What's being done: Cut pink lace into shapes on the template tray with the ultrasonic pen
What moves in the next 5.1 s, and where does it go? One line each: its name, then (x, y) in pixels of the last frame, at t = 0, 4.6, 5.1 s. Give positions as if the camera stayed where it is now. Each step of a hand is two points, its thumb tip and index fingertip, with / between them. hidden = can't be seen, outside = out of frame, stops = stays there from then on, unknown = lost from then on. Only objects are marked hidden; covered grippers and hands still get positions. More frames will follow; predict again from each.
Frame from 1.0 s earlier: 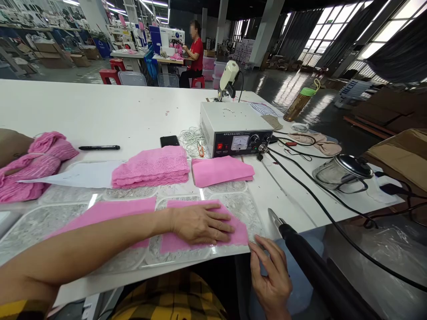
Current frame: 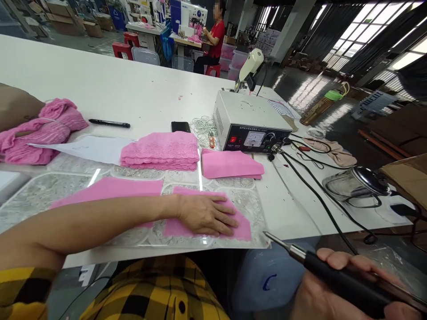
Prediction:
left hand: (220, 237)/(232, 243) (119, 239)/(140, 231) (120, 248)/(140, 229)

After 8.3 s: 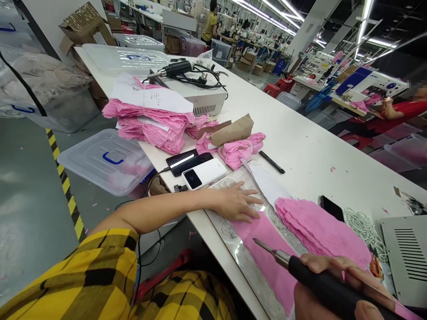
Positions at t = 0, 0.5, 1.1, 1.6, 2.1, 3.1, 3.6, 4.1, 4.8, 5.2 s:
black ultrasonic pen with metal tip: (337, 293) (343, 296) (320, 269) (312, 256) (307, 250) (323, 265) outside outside outside outside
left hand: (250, 222)/(257, 221) (255, 218)/(262, 216) (250, 217)/(257, 214) (252, 218)/(258, 212) (250, 217)/(258, 212) (254, 211)/(259, 207) (226, 221)/(239, 225) (225, 222)/(236, 223) (273, 278)/(288, 273) (299, 296)/(315, 276)
right hand: (359, 304)/(351, 278) (358, 303)/(355, 279) (316, 264)/(313, 242) (300, 245)/(300, 227) (292, 236)/(292, 220) (316, 253)/(313, 240) outside outside outside outside

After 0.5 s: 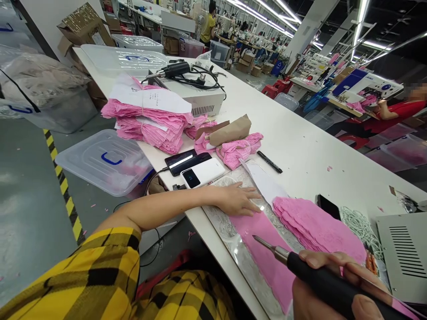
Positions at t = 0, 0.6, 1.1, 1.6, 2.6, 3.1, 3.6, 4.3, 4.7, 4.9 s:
black ultrasonic pen with metal tip: (337, 291) (315, 265) (308, 252) (302, 246) (318, 261) outside outside outside outside outside
left hand: (253, 217)/(260, 214) (248, 216)/(255, 213) (250, 217)/(256, 211) (249, 216)/(256, 210) (252, 210)/(257, 206) (224, 220)/(238, 224) (224, 220)/(234, 221) (270, 275)/(285, 270) (296, 292)/(312, 273) (295, 295)/(307, 279)
right hand: (352, 296)/(348, 274) (311, 259)/(308, 238) (296, 241)/(296, 224) (288, 233)/(289, 218) (311, 249)/(308, 236) outside outside outside outside outside

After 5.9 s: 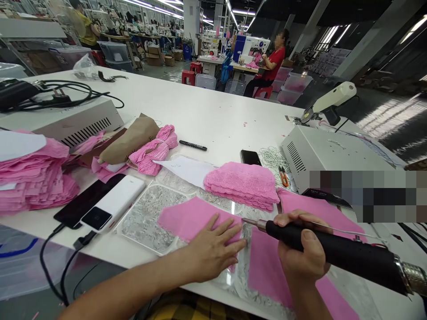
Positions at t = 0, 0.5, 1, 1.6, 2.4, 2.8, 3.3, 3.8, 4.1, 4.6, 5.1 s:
black ultrasonic pen with metal tip: (332, 249) (312, 244) (296, 234) (318, 248) (327, 263) (330, 271) (326, 276) (299, 236) (285, 223) (280, 219) (264, 208)
left hand: (240, 261)/(246, 242) (240, 266)/(247, 242) (176, 228)/(186, 214) (176, 235)/(188, 220) (179, 247)/(192, 230) (179, 246)/(192, 230) (179, 247)/(191, 230) (179, 249)/(189, 228) stops
right hand: (302, 231)/(301, 220) (304, 236)/(305, 225) (268, 216)/(271, 212) (292, 233)/(289, 224) (300, 247)/(294, 235) (305, 255)/(297, 242) (302, 261)/(295, 253) (275, 222)/(273, 213) (260, 211)/(260, 205) (258, 209)/(259, 206) (241, 198)/(243, 195)

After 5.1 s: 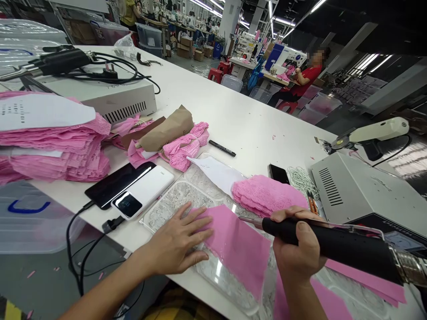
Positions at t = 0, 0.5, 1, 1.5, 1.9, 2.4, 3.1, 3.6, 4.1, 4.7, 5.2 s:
black ultrasonic pen with metal tip: (330, 243) (322, 235) (300, 220) (297, 217) (288, 220) (283, 219) (266, 218) (257, 220) (257, 218) (426, 299) (279, 235)
left hand: (207, 254)/(215, 233) (206, 255)/(213, 233) (197, 248)/(203, 231) (196, 251)/(203, 232) (192, 253)/(198, 232) (191, 254)/(197, 232) (190, 257)/(195, 234) (190, 257)/(194, 234) (188, 252)/(195, 233) (183, 242)/(195, 233) (185, 247)/(193, 232)
right hand: (297, 222)/(297, 219) (291, 217)/(293, 214) (272, 204)/(273, 201) (270, 204)/(271, 203) (262, 207)/(263, 206) (257, 206)/(258, 204) (241, 205)/(243, 203) (231, 207)/(233, 204) (228, 205)/(231, 203) (404, 269)/(400, 261) (245, 216)/(245, 211)

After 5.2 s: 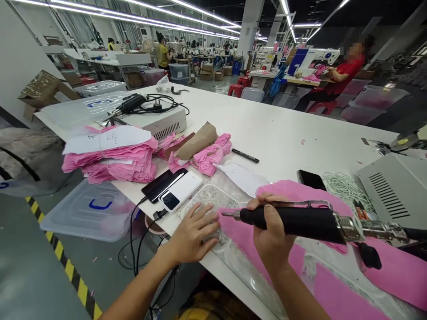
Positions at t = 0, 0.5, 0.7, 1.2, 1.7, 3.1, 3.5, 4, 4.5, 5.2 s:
black ultrasonic pen with metal tip: (300, 222) (279, 219) (276, 219) (297, 225) outside outside outside outside outside hidden
left hand: (215, 238)/(221, 226) (216, 240)/(221, 227) (216, 239)/(221, 227) (216, 240)/(220, 228) (284, 282)/(299, 281) outside outside outside outside outside
right hand: (266, 205)/(267, 203) (250, 204)/(254, 202) (249, 205)/(252, 203) (266, 209)/(267, 205) outside outside outside outside outside unknown

